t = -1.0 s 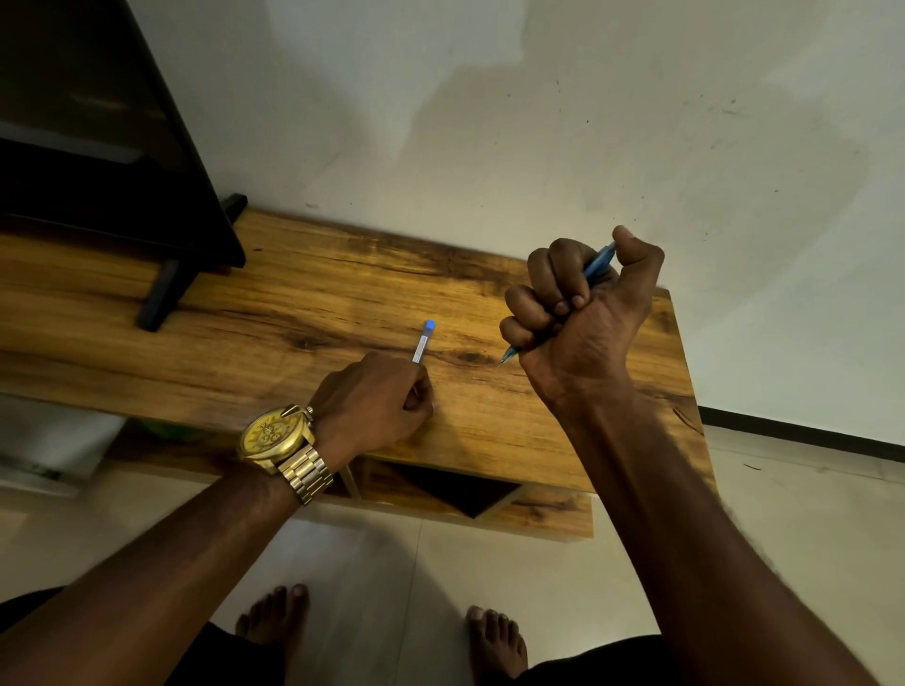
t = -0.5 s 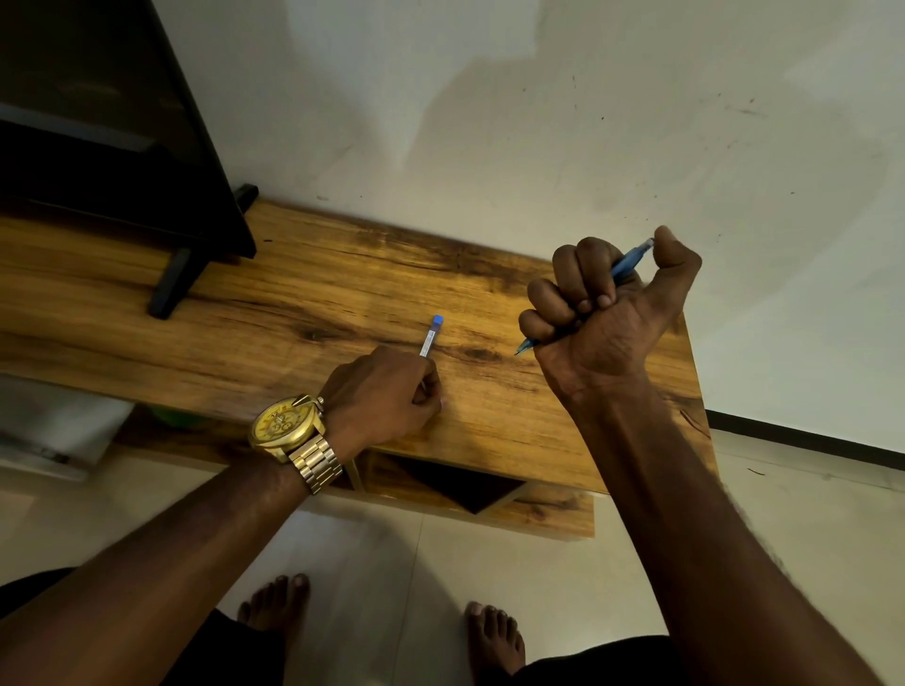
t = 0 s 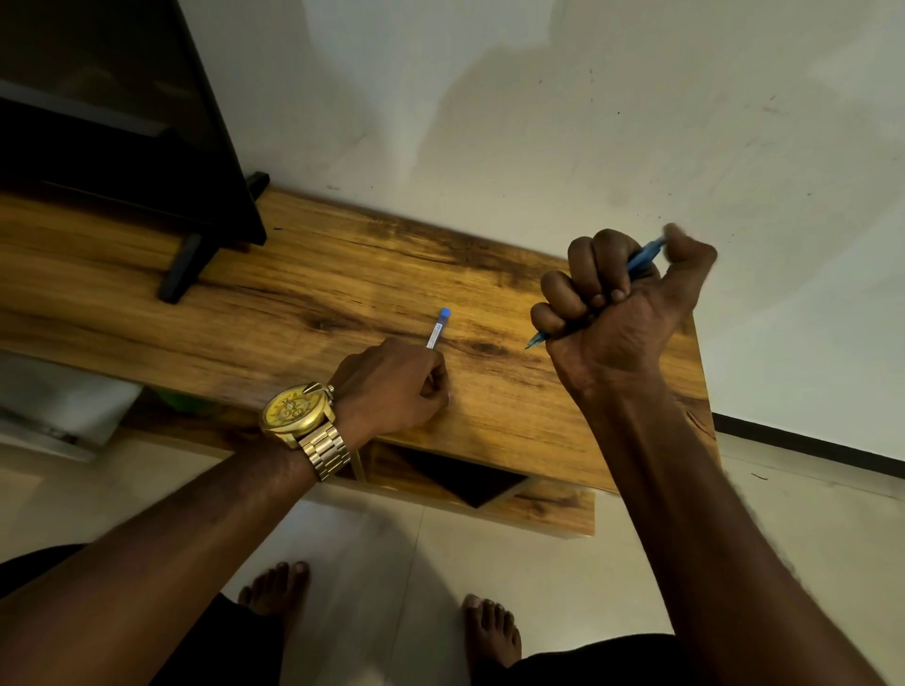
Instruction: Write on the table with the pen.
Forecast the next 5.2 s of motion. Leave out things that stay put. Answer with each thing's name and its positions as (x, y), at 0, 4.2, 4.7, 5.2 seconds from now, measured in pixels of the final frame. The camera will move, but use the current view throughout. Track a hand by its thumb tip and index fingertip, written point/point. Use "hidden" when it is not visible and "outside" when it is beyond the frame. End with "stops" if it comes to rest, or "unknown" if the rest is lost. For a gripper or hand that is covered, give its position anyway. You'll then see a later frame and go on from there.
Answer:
blue pen: (595, 293) (577, 314) (528, 272) (510, 346)
left hand: (452, 392)/(442, 384) (503, 345)/(511, 344) (480, 327)/(485, 324) (418, 367)/(413, 291)
right hand: (650, 227)/(620, 295) (629, 266)/(600, 300) (517, 277)/(503, 278) (508, 351)/(519, 348)

